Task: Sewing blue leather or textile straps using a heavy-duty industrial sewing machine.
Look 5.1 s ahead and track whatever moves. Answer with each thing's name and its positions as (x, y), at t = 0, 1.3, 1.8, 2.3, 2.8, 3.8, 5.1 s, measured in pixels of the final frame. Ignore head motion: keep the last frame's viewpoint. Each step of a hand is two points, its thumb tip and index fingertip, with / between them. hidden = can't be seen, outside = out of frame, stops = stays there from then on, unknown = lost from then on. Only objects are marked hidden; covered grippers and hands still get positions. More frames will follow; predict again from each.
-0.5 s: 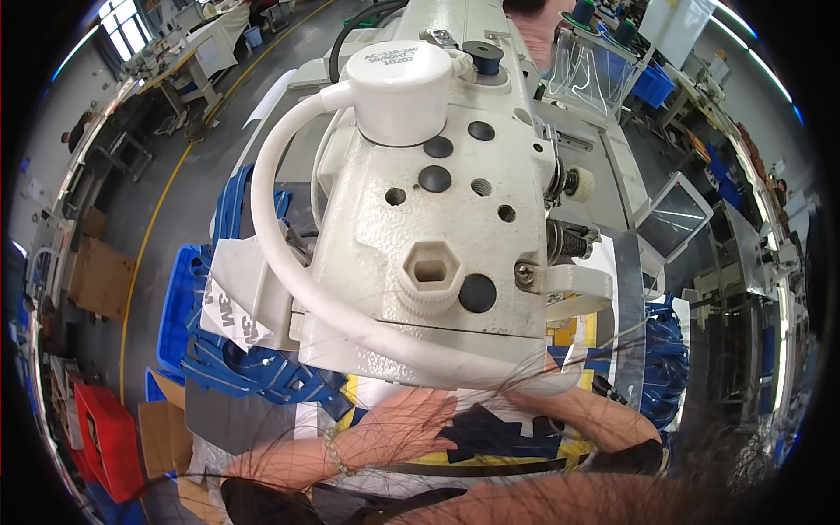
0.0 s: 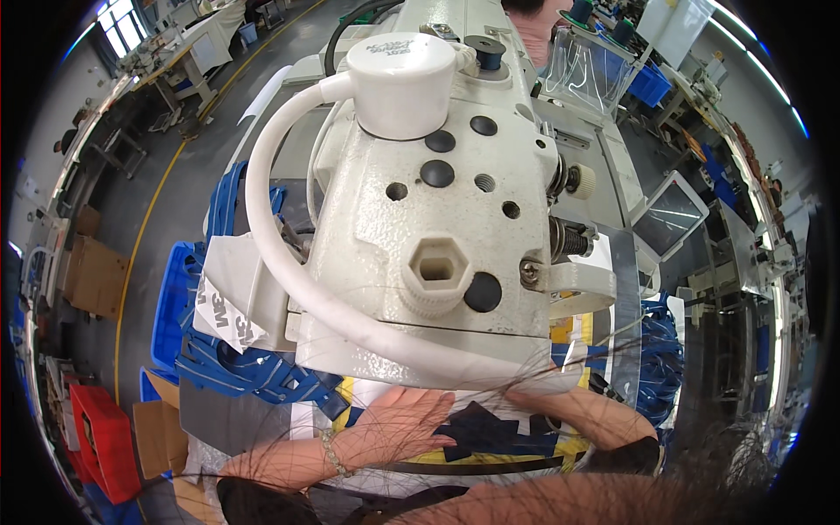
left hand: (452, 443)/(446, 394) (452, 429)/(453, 390) (452, 433)/(452, 390) (454, 434)/(449, 391) (455, 437)/(450, 391) (405, 384)/(416, 361) (404, 371)/(426, 352)
right hand: (495, 377)/(476, 362) (487, 371)/(478, 356) (488, 371)/(479, 358) (488, 373)/(476, 361) (491, 374)/(482, 363) (470, 353)/(458, 345) (470, 379)/(446, 361)

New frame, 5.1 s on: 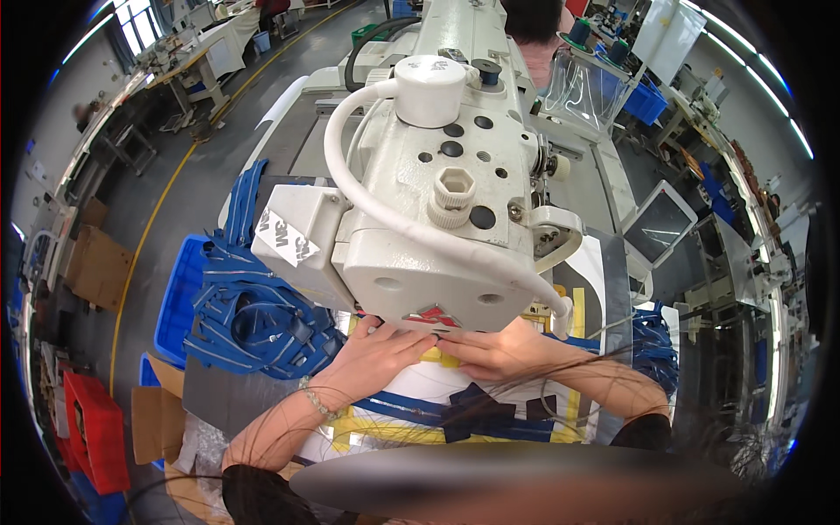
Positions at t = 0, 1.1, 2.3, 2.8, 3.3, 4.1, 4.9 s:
blue zipper strap: (567, 343) (556, 344) (538, 340) (552, 329) (551, 322) (555, 346) (540, 355)
left hand: (406, 358)/(426, 340) (412, 359)/(424, 334) (402, 354)/(415, 331) (392, 337)/(389, 311) (393, 329)/(402, 301) (403, 355)/(383, 308) (418, 365)/(398, 343)
right hand: (467, 366)/(445, 345) (454, 366)/(447, 343) (451, 362)/(446, 346) (454, 349)/(447, 332) (461, 342)/(458, 335) (469, 335)/(467, 290) (464, 339)/(451, 328)

